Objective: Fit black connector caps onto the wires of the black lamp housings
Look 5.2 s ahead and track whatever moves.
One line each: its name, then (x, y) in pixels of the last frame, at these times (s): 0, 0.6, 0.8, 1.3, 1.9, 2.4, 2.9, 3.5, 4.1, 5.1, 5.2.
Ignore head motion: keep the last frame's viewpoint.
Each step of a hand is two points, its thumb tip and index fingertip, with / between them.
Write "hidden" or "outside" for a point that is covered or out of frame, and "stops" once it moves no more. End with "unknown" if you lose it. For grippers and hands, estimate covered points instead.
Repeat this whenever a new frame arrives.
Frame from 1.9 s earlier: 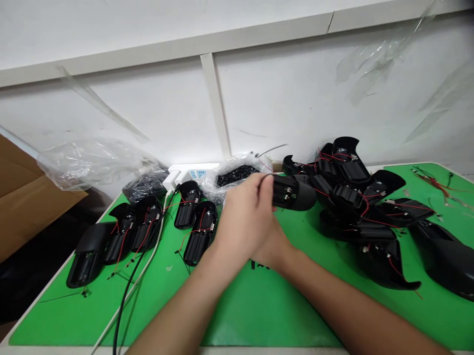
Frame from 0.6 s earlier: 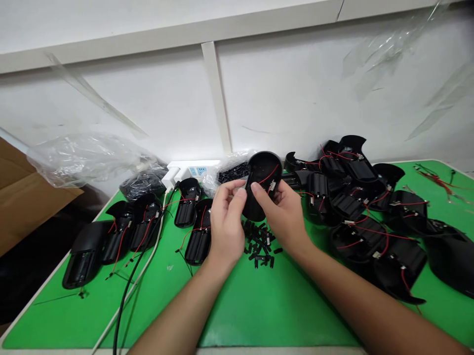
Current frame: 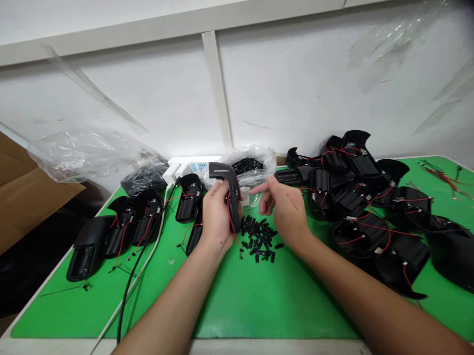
black lamp housing with red wire: (228, 189) (217, 188) (216, 188) (210, 188) (202, 188) (202, 189) (199, 189) (201, 189) (219, 188) (236, 193) (236, 193)
small black connector cap: hidden hidden hidden (237, 275) (237, 275) (237, 275) (235, 278) (233, 323) (252, 188) stops
left hand: (233, 179)/(236, 186) (219, 178)/(224, 181) (218, 178)/(223, 181) (212, 179)/(220, 180) (200, 180)/(212, 180) (200, 181)/(212, 181) (197, 180)/(210, 181) (197, 181)/(210, 181) (220, 174)/(225, 182) (242, 181)/(237, 183) (243, 181)/(236, 184)
right hand: (269, 176)/(251, 197) (267, 246)/(287, 270) (270, 251)/(285, 271) (258, 200)/(264, 211) (240, 236)/(232, 237) (243, 280)/(235, 272) (237, 277)/(239, 272) outside/(241, 325) (251, 185)/(253, 188) (246, 188)/(251, 189) (246, 189)/(252, 189)

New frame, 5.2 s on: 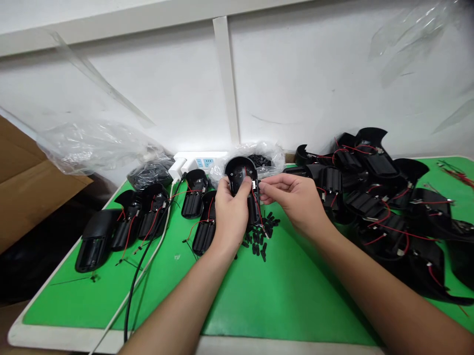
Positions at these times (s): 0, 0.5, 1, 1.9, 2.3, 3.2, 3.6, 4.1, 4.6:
black lamp housing with red wire: (244, 189) (245, 189) (247, 191) (250, 196) (249, 197) (254, 203) stops
left hand: (252, 177)/(243, 180) (252, 176)/(244, 180) (257, 176)/(247, 176) (230, 163)/(257, 170) (229, 163)/(253, 172) (238, 168)/(262, 171) (237, 168)/(265, 173) (233, 166)/(260, 174) (237, 170)/(258, 178)
right hand: (255, 185)/(261, 186) (257, 188)/(260, 186) (262, 188)/(258, 185) (263, 193)/(266, 168) (261, 195)/(264, 175) (268, 200)/(288, 214) (268, 200)/(284, 214) (268, 199)/(281, 213) (267, 203)/(279, 211)

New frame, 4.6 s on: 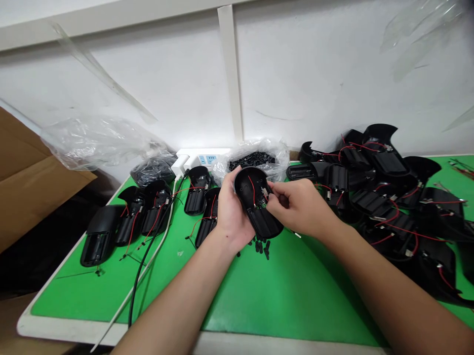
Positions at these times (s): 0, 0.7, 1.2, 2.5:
black lamp housing with red wire: (257, 202) (256, 203) (256, 205) (246, 195)
left hand: (241, 166)/(262, 175) (240, 167)/(264, 177) (240, 169)/(263, 180) (258, 184)/(246, 177)
right hand: (271, 201)/(284, 208) (270, 203)/(286, 212) (269, 204)/(286, 214) (258, 199)/(275, 211)

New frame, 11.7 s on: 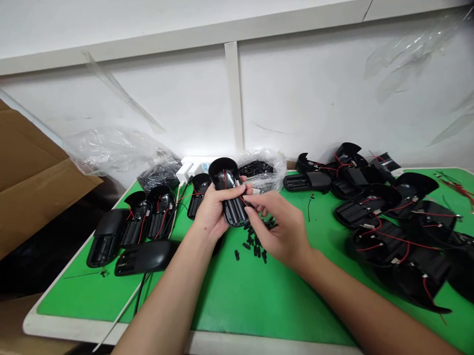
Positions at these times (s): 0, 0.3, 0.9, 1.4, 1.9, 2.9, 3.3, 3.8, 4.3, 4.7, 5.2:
black lamp housing with red wire: (229, 191) (234, 190) (239, 191) (243, 192) (245, 193) (246, 197) (243, 199) (248, 204) (249, 207) (249, 211) (252, 213)
small black connector cap: (246, 201) (262, 187) (267, 183) (262, 186) (259, 189) (258, 190) hidden hidden hidden hidden hidden
left hand: (248, 186)/(243, 179) (252, 185)/(241, 179) (256, 191)/(242, 177) (256, 193)/(245, 178) (255, 195)/(247, 175) (259, 200)/(246, 177) (255, 199)/(252, 185) (235, 173)/(257, 183) (237, 167)/(263, 182) (243, 171)/(263, 183) (243, 175)/(264, 188)
right hand: (254, 209)/(244, 203) (259, 193)/(261, 186) (266, 186)/(269, 179) (260, 191)/(263, 185) (259, 193)/(261, 186) (258, 199)/(260, 187) (257, 194)/(260, 192) (260, 203)/(274, 219) (259, 208)/(271, 227) (260, 215)/(268, 231) (262, 217)/(269, 229)

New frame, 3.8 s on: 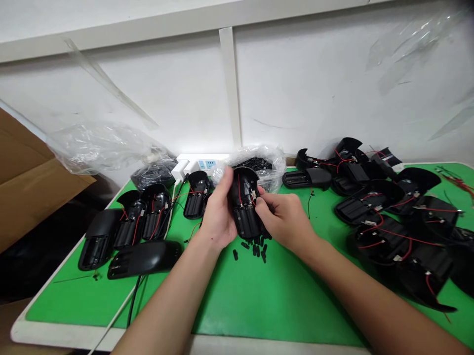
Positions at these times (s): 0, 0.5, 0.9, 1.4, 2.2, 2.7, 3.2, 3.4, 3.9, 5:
black lamp housing with red wire: (246, 202) (247, 206) (248, 210) (251, 212) (248, 209) (250, 212) (244, 202) (245, 202) (242, 205) (294, 234)
left hand: (232, 169)/(255, 181) (234, 164)/(261, 179) (240, 168)/(261, 180) (241, 172)/(263, 186) (235, 167)/(258, 183) (239, 172)/(262, 186) (216, 165)/(252, 176) (239, 175)/(243, 176) (256, 193)/(243, 178) (290, 253)/(292, 212)
right hand: (259, 201)/(273, 217) (258, 206)/(271, 226) (258, 213)/(267, 230) (261, 216)/(268, 228) (260, 208)/(270, 225) (261, 214)/(269, 226) (259, 197)/(267, 214) (258, 195)/(263, 213) (257, 201)/(256, 215) (306, 159)/(295, 185)

